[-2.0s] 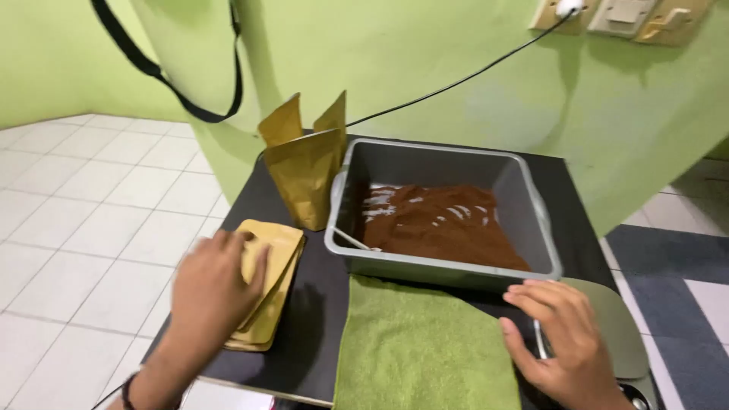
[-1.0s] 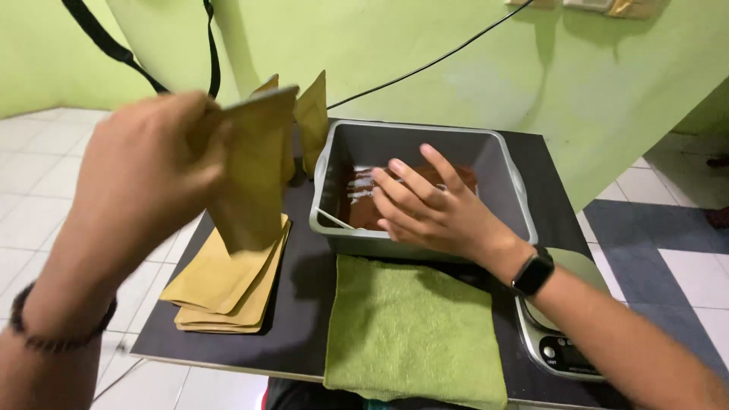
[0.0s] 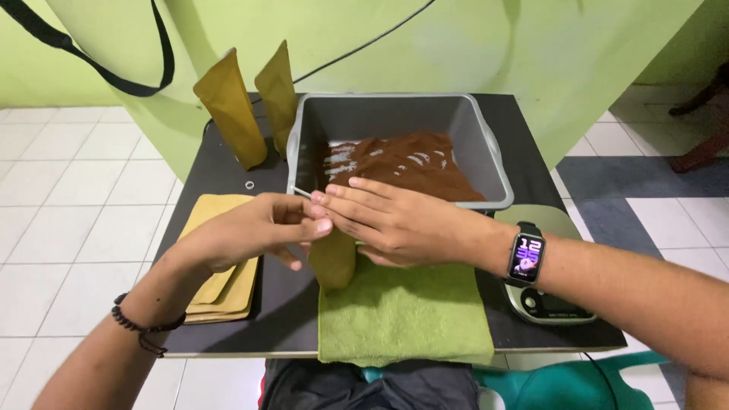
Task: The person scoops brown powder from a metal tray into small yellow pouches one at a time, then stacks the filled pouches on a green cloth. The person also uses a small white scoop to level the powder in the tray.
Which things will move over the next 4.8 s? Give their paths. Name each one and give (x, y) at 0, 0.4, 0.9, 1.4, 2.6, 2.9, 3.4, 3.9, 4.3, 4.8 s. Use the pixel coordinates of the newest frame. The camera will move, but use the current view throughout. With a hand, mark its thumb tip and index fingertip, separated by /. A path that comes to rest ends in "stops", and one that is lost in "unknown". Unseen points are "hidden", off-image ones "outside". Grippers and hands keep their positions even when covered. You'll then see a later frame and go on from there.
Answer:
yellow stand-up pouch: (333, 257) (331, 250) (332, 250) (340, 244) (311, 187) (336, 118) (412, 96) (417, 113) (439, 95) (440, 93)
left hand: (331, 229)/(326, 234) (332, 220)/(329, 233) (335, 226)/(320, 240) (317, 222)/(305, 243) (292, 270)/(289, 206) (276, 147)/(287, 90) (411, 70)/(413, 56) (430, 94)/(436, 75) (456, 85)/(473, 66) (409, 89)/(418, 82)
right hand: (355, 245)/(323, 213) (355, 240)/(331, 208) (355, 230)/(344, 209) (380, 212)/(351, 213) (386, 136)/(352, 122) (462, 122)/(449, 103) (480, 148)/(479, 131) (481, 153)/(479, 132) (412, 130)/(445, 88) (415, 113)/(451, 81)

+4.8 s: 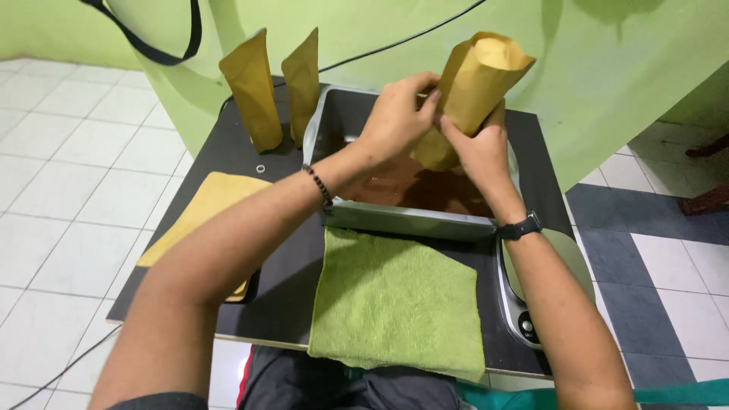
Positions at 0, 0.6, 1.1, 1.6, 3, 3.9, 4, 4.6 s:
yellow stand-up pouch: (468, 101) (456, 106) (447, 103) (450, 105) (455, 104) (440, 84) (441, 81) (397, 304)
left hand: (439, 93)/(448, 86) (427, 64)/(426, 30) (479, 101)/(445, 38) (465, 108)/(455, 41) (473, 99)/(448, 56) (464, 99)/(432, 44) (463, 91)/(418, 21) (262, 118)/(248, 119)
right hand: (440, 118)/(482, 91) (427, 124)/(474, 95) (429, 126)/(465, 96) (422, 126)/(469, 91) (401, 147)/(492, 68) (416, 111)/(467, 49) (419, 115)/(478, 37) (377, 361)/(333, 289)

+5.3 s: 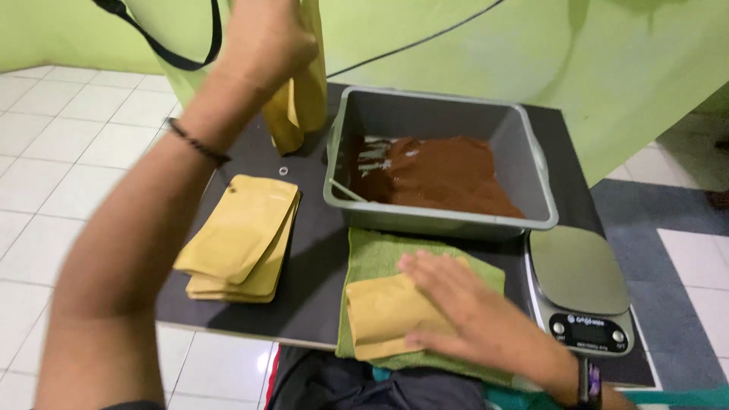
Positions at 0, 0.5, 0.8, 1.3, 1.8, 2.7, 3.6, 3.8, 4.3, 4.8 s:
yellow stand-up pouch: (311, 75) (422, 260) (449, 289) (441, 306) (426, 304) (401, 263) (435, 116) (465, 97) (479, 119) (512, 93)
left hand: (289, 37)/(301, 20) (391, 266)/(382, 258) (429, 296)/(423, 294) (451, 287)/(438, 299) (400, 253)/(380, 269) (405, 329)/(415, 286) (423, 117)/(460, 91) (470, 92)/(473, 84) (503, 122)/(538, 94) (506, 92)/(463, 57)
right hand: (405, 343)/(397, 264) (457, 278)/(471, 228) (452, 288)/(448, 252) (450, 303)/(467, 276) (492, 285)/(459, 280) (481, 227)/(435, 242) (521, 176)/(527, 150) (528, 176)/(531, 151) (455, 140)/(532, 90) (474, 107)/(538, 75)

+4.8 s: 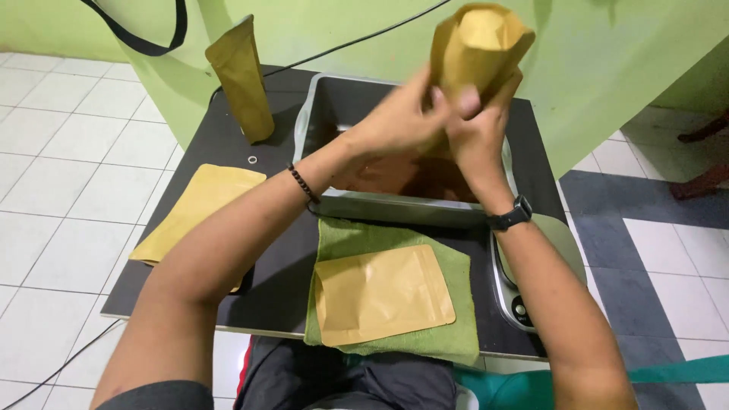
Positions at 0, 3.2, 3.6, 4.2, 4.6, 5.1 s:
yellow stand-up pouch: (473, 74) (375, 283) stops
yellow stand-up pouch: (241, 82) (249, 85) (252, 132) (261, 251) (261, 249) (268, 253)
left hand: (462, 70)/(426, 39) (223, 63)/(223, 56) unknown
right hand: (438, 90)/(499, 58) (370, 352)/(346, 247) (366, 249)/(345, 213) (303, 233)/(241, 210) (291, 239)/(253, 215) (303, 216)/(258, 222)

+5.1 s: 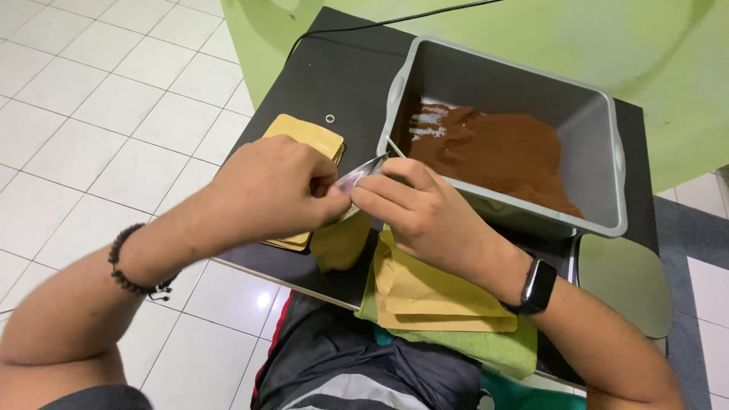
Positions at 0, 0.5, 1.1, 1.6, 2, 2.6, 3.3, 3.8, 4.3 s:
yellow stand-up pouch: (344, 225) (353, 233) (360, 215) (339, 210) (417, 118) (523, 95) (527, 101) (563, 92) (610, 81)
left hand: (341, 193)/(300, 208) (354, 215)/(321, 233) (346, 286)/(357, 174) (345, 273)/(350, 234) (356, 181)/(366, 110) (523, 49)/(531, 61) (547, 65)/(557, 65) unknown
right hand: (401, 198)/(357, 196) (384, 212)/(364, 200) (421, 214)/(381, 203) (452, 203)/(405, 203) (549, 119)/(534, 86) (578, 182)/(566, 158) (575, 181)/(582, 159) (550, 147)/(659, 89) (562, 107)/(624, 83)

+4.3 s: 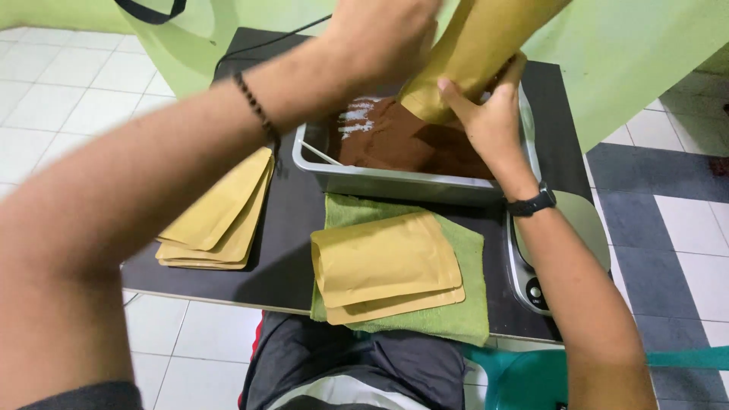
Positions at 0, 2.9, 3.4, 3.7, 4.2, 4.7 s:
yellow stand-up pouch: (478, 48) hidden (435, 58) (415, 71) (379, 243) (375, 228)

